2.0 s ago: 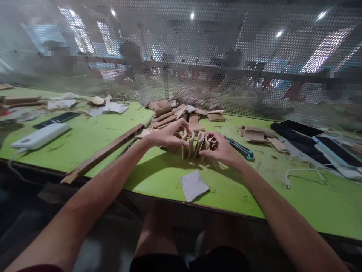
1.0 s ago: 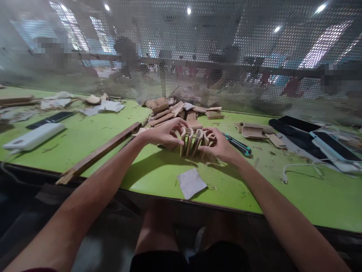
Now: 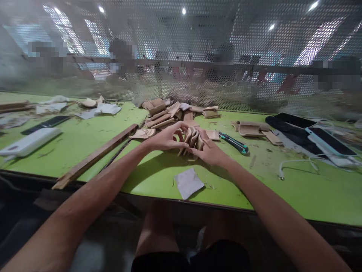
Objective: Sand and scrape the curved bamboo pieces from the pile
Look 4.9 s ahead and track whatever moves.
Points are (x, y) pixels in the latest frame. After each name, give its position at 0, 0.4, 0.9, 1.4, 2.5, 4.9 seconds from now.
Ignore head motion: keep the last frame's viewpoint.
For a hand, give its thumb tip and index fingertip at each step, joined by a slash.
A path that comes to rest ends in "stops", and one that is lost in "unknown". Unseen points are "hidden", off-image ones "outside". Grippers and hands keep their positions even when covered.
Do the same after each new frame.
stack of curved bamboo pieces: (192, 141) (192, 140) (198, 137) (179, 120) (183, 122) (186, 120)
long pale bamboo piece: (212, 135) (212, 135) (212, 135) (212, 135) (208, 137) (205, 136)
left hand: (189, 147)/(188, 132) (192, 153)/(195, 133) (207, 149)/(207, 131) (181, 103)/(180, 111) (185, 126)/(184, 113) (191, 129)/(191, 123)
right hand: (189, 149)/(190, 126) (190, 152)/(192, 123) (194, 150)/(196, 127) (219, 127)/(219, 126) (213, 139)/(212, 129) (208, 121)/(209, 122)

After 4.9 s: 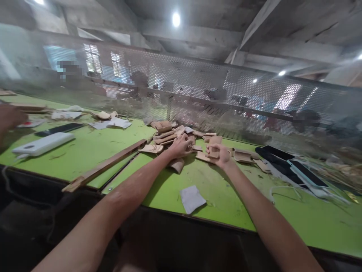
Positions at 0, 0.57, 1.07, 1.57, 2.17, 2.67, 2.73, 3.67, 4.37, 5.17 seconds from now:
short curved bamboo piece: (214, 147) (203, 151) (201, 148) (197, 146) (200, 150) (201, 150) (201, 150) (195, 153) (200, 153) (200, 151)
left hand: (192, 150)/(192, 145) (201, 149)/(200, 135) (194, 136)/(200, 140) unknown
right hand: (208, 145)/(209, 146) (204, 140)/(200, 144) (199, 148)/(205, 134) (193, 154)/(201, 137) (199, 151)/(198, 148) (198, 150)/(202, 149) (197, 149)/(202, 148) (195, 150)/(193, 152) (203, 144)/(201, 148) (204, 145)/(203, 146)

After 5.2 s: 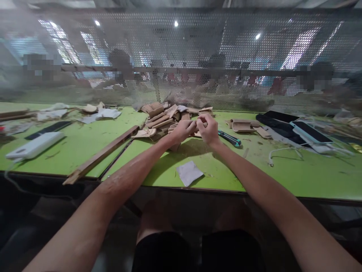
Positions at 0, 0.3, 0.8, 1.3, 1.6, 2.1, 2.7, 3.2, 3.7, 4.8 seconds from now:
left hand: (198, 121)/(195, 131) (195, 120)/(196, 124) (196, 121)/(196, 124) (200, 122)/(200, 123) (198, 122)/(197, 123) (205, 128)/(203, 130) (201, 133)/(200, 130) (197, 132)/(198, 129) (197, 134)/(198, 121) (198, 121)/(197, 123)
right hand: (198, 120)/(197, 120) (200, 118)/(198, 122) (197, 118)/(201, 128) (204, 116)/(205, 125) (204, 116)/(204, 125) (205, 117)/(204, 124) (201, 118)/(201, 124) (196, 121)/(194, 121) (198, 123)/(192, 118) (191, 133)/(190, 110)

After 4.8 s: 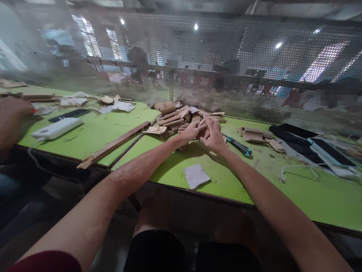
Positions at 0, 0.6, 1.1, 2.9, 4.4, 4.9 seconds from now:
right hand: (201, 137)/(204, 113) (195, 141)/(199, 114) (194, 140)/(204, 113) (195, 138)/(205, 112) (193, 139)/(203, 113) (199, 131)/(199, 119)

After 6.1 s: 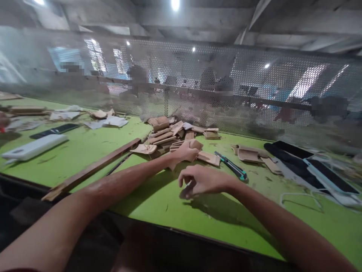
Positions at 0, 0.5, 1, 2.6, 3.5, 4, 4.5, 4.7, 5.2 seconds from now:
short curved bamboo piece: (195, 147) (196, 148) (197, 152) stops
white sandpaper square: (188, 190) (210, 144) (202, 150) (201, 150) (205, 151) (203, 152) (201, 150) (204, 152) (204, 153)
right hand: (186, 196)/(181, 187) (207, 142)/(201, 142) (200, 152)/(193, 142) (202, 151)/(193, 148) (204, 150)/(198, 154) (202, 151)/(199, 154) (202, 152)/(200, 153) (203, 151)/(201, 152) (200, 152)/(198, 143)

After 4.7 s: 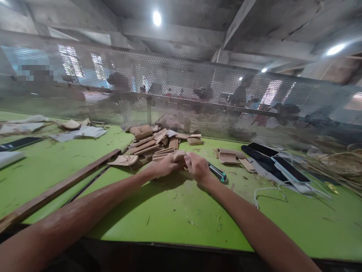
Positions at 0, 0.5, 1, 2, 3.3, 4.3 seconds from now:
short curved bamboo piece: (179, 158) (180, 158) (180, 159) (180, 160) (190, 159) (186, 160)
white sandpaper square: (186, 157) (187, 158) (187, 156) (186, 154) (192, 150) (186, 154)
right hand: (185, 156)/(185, 157) (182, 158)/(181, 149) (184, 155)/(180, 151) (180, 158)/(179, 145) (192, 148)/(186, 149) (189, 150)/(183, 152)

